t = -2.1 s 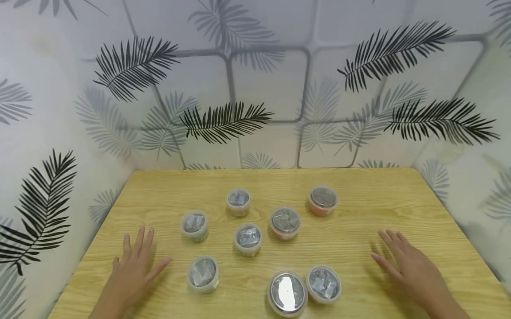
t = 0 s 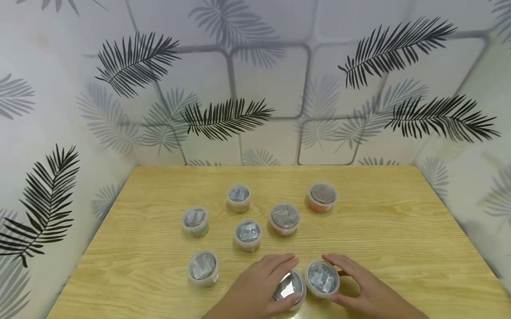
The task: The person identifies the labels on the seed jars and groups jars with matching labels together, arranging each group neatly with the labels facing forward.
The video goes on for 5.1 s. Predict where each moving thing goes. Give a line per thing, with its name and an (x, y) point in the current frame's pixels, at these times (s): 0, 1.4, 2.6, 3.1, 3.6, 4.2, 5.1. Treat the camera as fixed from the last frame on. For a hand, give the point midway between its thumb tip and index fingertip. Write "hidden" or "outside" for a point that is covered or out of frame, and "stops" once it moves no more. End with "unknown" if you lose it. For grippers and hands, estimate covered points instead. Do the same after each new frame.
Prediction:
seed jar with yellow label: (323, 279) (328, 261) (316, 229) (312, 218) (300, 215) (296, 214) (294, 216)
left hand: (296, 268) (321, 252) (301, 223) (294, 222) (284, 217) (282, 218) (282, 223)
right hand: (323, 265) (326, 251) (318, 217) (317, 207) (309, 205) (308, 201) (303, 201)

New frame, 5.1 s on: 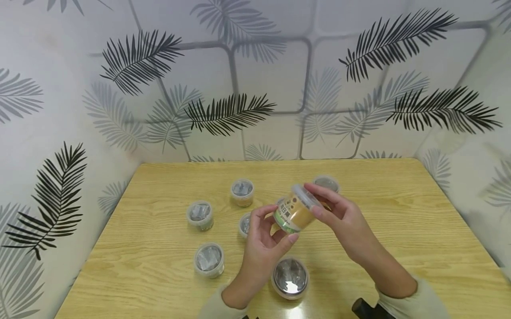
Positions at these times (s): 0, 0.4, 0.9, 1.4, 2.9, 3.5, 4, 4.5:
seed jar with yellow label: (297, 209) (299, 211) (301, 212) (299, 212) (298, 214) (303, 218) (305, 222) (305, 223)
left hand: (285, 216) (285, 214) (286, 214) (286, 215) (288, 218) (291, 219) (294, 222) (292, 224)
right hand: (306, 194) (306, 195) (307, 197) (308, 197) (306, 196) (306, 198) (307, 203) (306, 204)

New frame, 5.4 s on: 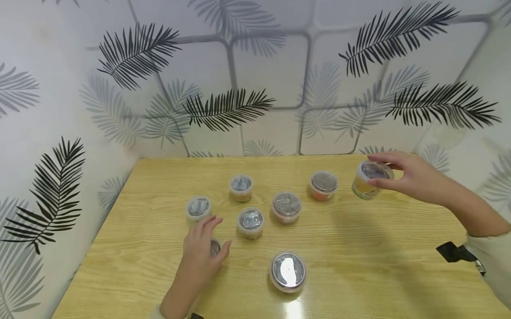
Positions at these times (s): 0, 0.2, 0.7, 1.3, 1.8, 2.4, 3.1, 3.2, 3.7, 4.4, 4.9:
seed jar with yellow label: (371, 180) (384, 179) (403, 180) (399, 184) stops
seed jar with teal label: (211, 251) (211, 251) (212, 253) (213, 253) (214, 253) (211, 252) (223, 230) (229, 226) (262, 226) (268, 228) (274, 225)
left hand: (230, 227) (225, 229) (228, 236) (228, 236) (228, 236) (227, 236) (230, 213) (234, 211) (260, 211) stops
right hand: (361, 170) (372, 169) (388, 170) (384, 175) (381, 174) (380, 172) (333, 173) (321, 181) (279, 216) (277, 223) (283, 221)

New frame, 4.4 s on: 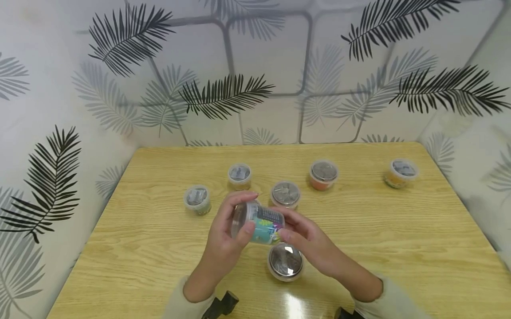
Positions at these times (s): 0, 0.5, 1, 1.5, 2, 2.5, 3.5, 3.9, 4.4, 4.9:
seed jar with teal label: (259, 223) (266, 220) (264, 218) (267, 222) (271, 224) (271, 220) (273, 228) (273, 229) (269, 220) (269, 220)
left hand: (257, 205) (257, 204) (255, 202) (263, 211) (263, 214) (260, 209) (266, 223) (265, 223) (259, 211) (259, 209)
right hand: (274, 214) (280, 213) (278, 216) (282, 214) (287, 213) (287, 213) (291, 216) (290, 220) stops

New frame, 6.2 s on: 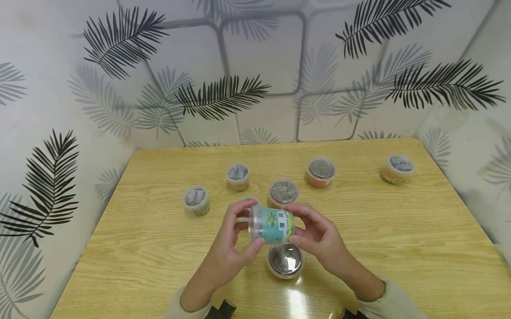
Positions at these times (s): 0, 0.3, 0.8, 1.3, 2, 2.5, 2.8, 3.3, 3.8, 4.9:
seed jar with teal label: (271, 225) (269, 223) (267, 225) (267, 223) (267, 220) (259, 222) (241, 215) (193, 200) (165, 186) (130, 191)
left hand: (261, 216) (258, 213) (258, 215) (258, 213) (260, 207) (260, 209) (245, 206) (203, 193) (178, 183) (142, 186)
right hand: (288, 218) (287, 219) (286, 214) (285, 216) (282, 221) (276, 224) (274, 232) (276, 249) stops

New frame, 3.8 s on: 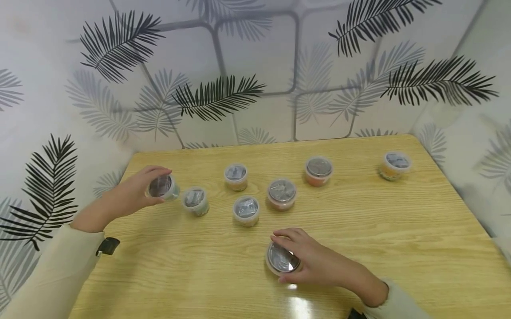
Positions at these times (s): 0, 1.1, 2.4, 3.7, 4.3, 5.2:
seed jar with teal label: (164, 187) (129, 193) (128, 196) (119, 176) stops
larger seed jar with red label: (283, 259) (284, 257) (285, 258) (278, 204) (268, 211) (267, 213)
left hand: (176, 184) (141, 188) (140, 188) (253, 200) (259, 207) (261, 211)
right hand: (274, 250) (277, 248) (278, 248) (287, 194) (281, 198) (281, 199)

